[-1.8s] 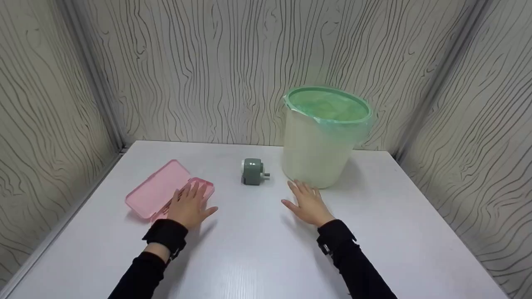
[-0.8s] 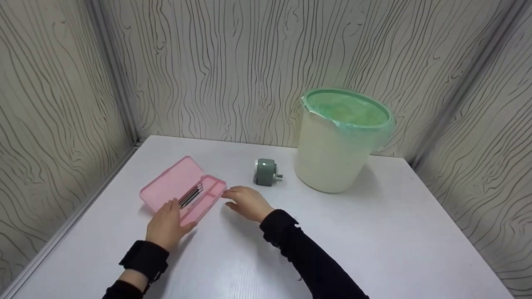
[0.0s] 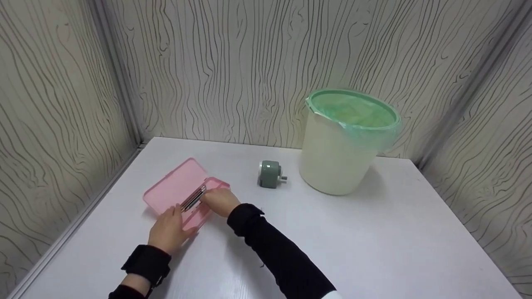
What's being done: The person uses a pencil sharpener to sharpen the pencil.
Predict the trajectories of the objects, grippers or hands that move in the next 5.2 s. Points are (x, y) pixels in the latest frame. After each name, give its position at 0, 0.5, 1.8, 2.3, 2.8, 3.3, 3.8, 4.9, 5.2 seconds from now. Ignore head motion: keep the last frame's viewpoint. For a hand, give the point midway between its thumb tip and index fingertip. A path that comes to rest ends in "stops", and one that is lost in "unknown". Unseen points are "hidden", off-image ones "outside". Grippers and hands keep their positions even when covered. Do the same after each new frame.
right hand: (213, 210) (211, 209) (211, 205) (212, 208) (211, 205) (215, 204) (212, 202) (212, 203) (217, 199)

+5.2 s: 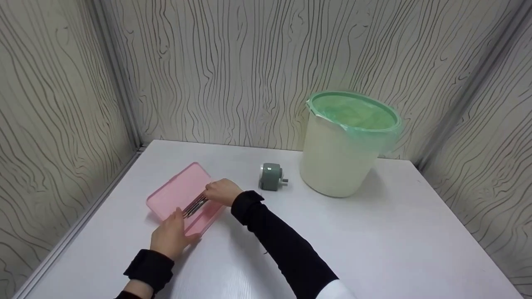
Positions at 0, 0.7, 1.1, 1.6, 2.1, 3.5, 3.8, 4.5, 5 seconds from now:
teal pencil: (198, 202) (235, 201) (257, 198) (274, 204) (275, 206) (274, 219) (276, 218) (275, 219) (270, 218)
left hand: (196, 230) (197, 229) (231, 218) (271, 217) (283, 221) (274, 226) (274, 227) (275, 228) (270, 228)
right hand: (218, 202) (246, 209) (264, 209) (279, 212) (281, 215) (289, 224) (291, 224) (289, 228) (293, 199)

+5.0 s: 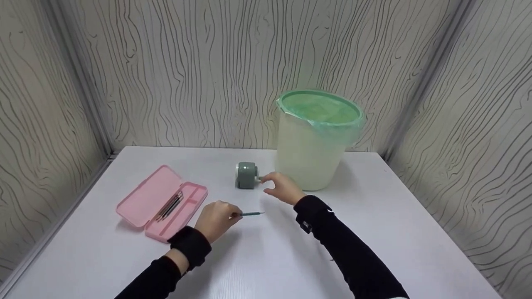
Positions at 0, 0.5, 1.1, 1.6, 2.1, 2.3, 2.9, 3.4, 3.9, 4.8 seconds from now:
teal pencil: (247, 214) (247, 216) (243, 214) (241, 214) (239, 212) (239, 210) (245, 217) (247, 223) (251, 223) (254, 223)
green hand-crank pencil sharpener: (247, 175) (247, 175) (246, 175) (249, 178) (266, 191) (273, 197) (279, 219) (277, 226) stops
left hand: (248, 224) (249, 226) (244, 224) (242, 224) (241, 222) (241, 220) (246, 226) (250, 234) (254, 233) (256, 233)
right hand: (269, 195) (256, 177) (251, 177) (253, 182) (270, 195) (277, 202) (284, 224) (283, 231) (284, 230) (289, 233)

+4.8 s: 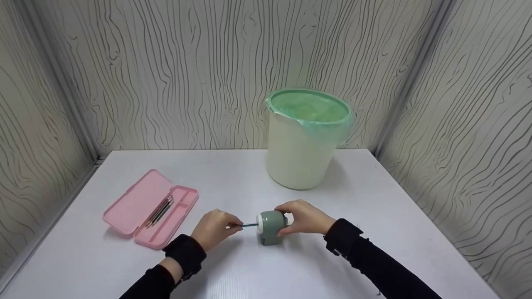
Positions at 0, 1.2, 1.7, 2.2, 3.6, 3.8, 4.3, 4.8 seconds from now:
left hand: (248, 235) (251, 233) (254, 233) (257, 233) (263, 229) (266, 228) (275, 232) (278, 233)

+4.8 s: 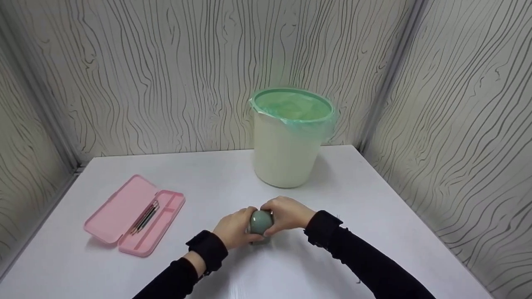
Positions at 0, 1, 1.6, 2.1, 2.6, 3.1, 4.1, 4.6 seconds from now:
right hand: (270, 233) (282, 215) (280, 214) (280, 214) (280, 215) (284, 227) (282, 241) (283, 243)

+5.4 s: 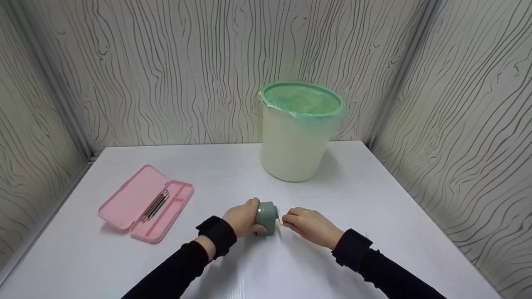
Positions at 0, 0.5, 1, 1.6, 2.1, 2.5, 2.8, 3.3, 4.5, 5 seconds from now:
right hand: (291, 231) (292, 227) (291, 220) (289, 210) (287, 208) (287, 208) (286, 209) (286, 211) (288, 229) (289, 235)

